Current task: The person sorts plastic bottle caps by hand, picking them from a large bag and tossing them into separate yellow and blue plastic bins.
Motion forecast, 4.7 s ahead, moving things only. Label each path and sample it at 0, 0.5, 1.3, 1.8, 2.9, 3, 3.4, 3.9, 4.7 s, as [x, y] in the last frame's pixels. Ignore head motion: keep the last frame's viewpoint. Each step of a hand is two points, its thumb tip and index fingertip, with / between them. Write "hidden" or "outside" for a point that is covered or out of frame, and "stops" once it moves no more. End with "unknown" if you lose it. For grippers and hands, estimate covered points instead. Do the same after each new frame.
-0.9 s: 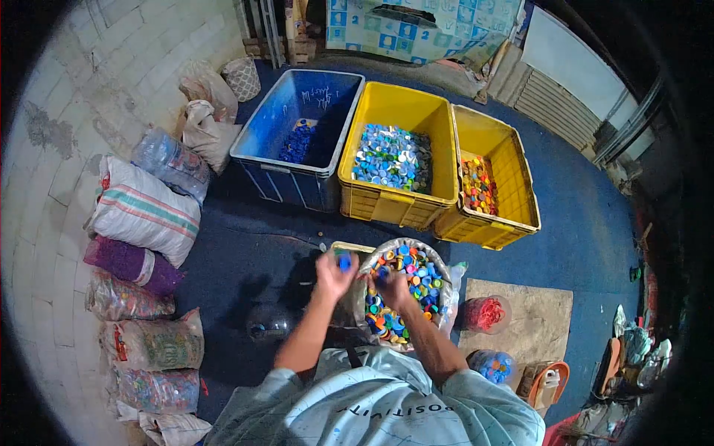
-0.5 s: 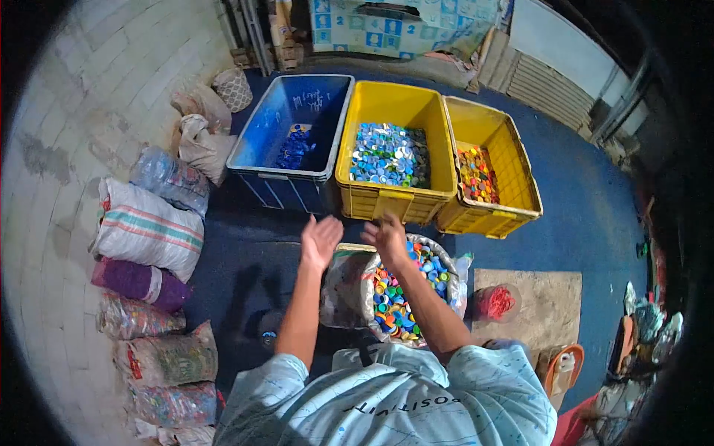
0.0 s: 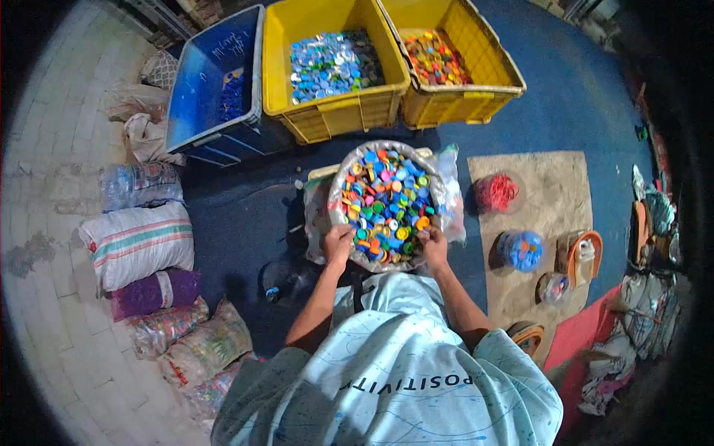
teal bottle caps: hidden [364, 233] [359, 235] [353, 260] hidden hidden hidden [364, 208] [372, 237]
dark blue bottle caps: hidden hidden hidden hidden [428, 236] [428, 235] [424, 223] stops
left hand: [355, 231]/[352, 228] [363, 236]/[360, 225] [368, 234]/[361, 225] [351, 250]/[361, 247] [363, 196]/[352, 182] [365, 197]/[354, 181] [365, 195]/[357, 184] [363, 198]/[367, 191] [369, 223]/[374, 225]
right hand: [421, 233]/[423, 227] [430, 243]/[428, 241] [409, 243]/[411, 238] [381, 193]/[392, 183] [432, 223]/[427, 224] [431, 222]/[427, 223] [425, 210]/[421, 212] [416, 188]/[419, 175] [423, 218]/[419, 212]

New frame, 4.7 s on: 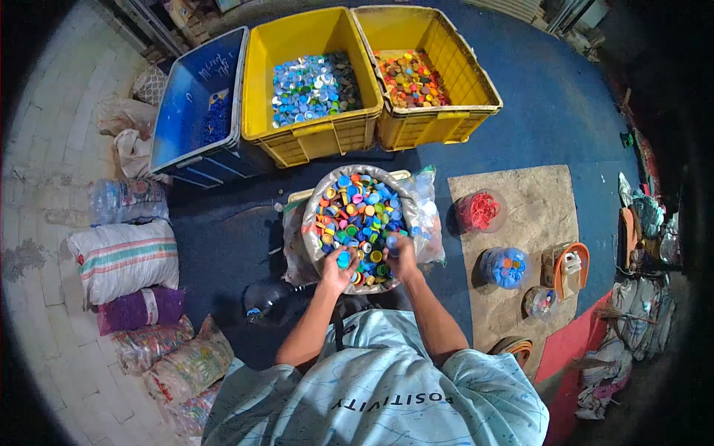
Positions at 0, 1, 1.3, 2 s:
left hand: [341, 247]/[346, 248] [321, 235]/[329, 240] [328, 255]/[326, 256] [294, 226]/[305, 221]
right hand: [394, 240]/[391, 235] [417, 239]/[415, 235] [418, 263]/[422, 258] [424, 219]/[420, 215]

